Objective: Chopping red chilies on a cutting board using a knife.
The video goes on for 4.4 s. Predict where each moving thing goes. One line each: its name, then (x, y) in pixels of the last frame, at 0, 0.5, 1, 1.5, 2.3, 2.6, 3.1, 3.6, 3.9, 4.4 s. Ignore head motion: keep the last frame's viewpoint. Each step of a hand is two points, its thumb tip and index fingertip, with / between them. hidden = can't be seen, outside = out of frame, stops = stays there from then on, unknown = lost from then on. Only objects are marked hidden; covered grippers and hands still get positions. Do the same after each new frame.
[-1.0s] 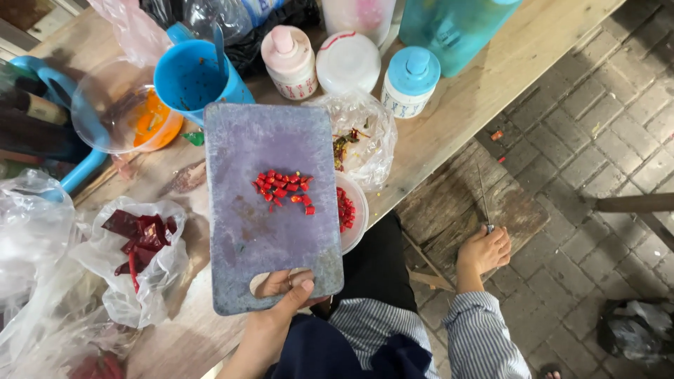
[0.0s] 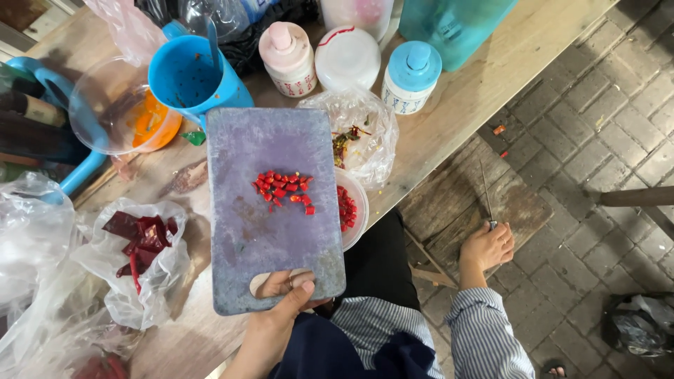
purple-gray cutting board: (275, 208) (275, 204) (274, 205) (276, 206) (281, 204) (284, 197) (286, 197) (300, 199) (288, 198) (281, 203)
kitchen knife: (489, 203) (490, 204) (489, 204) (489, 204) (489, 212) (491, 208) (490, 206) (490, 203) (490, 202) (520, 198)
chopped red chili pieces: (283, 188) (283, 186) (282, 187) (282, 188) (287, 184) (290, 177) (291, 178) (307, 180) (291, 179) (280, 185)
left hand: (310, 283)/(316, 282) (309, 280)/(316, 275) (310, 282)/(310, 288) (311, 281)/(312, 285) (313, 264)/(318, 254) (320, 260)/(318, 246) (325, 254)/(327, 259) (331, 244)/(328, 240) (325, 264)/(332, 261) (320, 270)/(324, 269)

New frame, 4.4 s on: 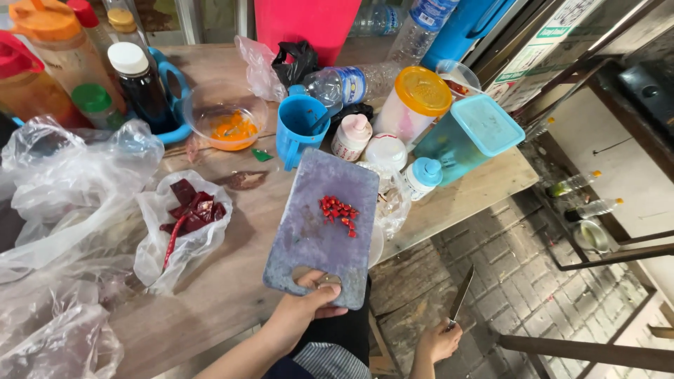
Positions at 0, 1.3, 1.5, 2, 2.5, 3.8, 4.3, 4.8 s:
purple-gray cutting board: (325, 226) (302, 253) (300, 249) (296, 244) (296, 241) (301, 237) (287, 232) (225, 286)
kitchen knife: (458, 302) (414, 269) (369, 264) (316, 272) (346, 262) (338, 261) (382, 265) (387, 266)
chopped red chili pieces: (338, 212) (318, 239) (315, 234) (311, 233) (326, 230) (346, 248) stops
left hand: (338, 286)/(338, 289) (324, 327)/(311, 341) (324, 321)/(311, 330) (323, 322)/(322, 301) (316, 322)/(315, 299) (323, 327)/(318, 312) (309, 327)/(304, 310) (251, 373)/(256, 369)
right hand: (450, 321)/(451, 327) (409, 311)/(402, 305) (383, 315)/(381, 301) (343, 299)/(350, 282) (366, 291)/(374, 279) (356, 305)/(359, 287) (396, 310)/(397, 297) (402, 312)/(405, 294)

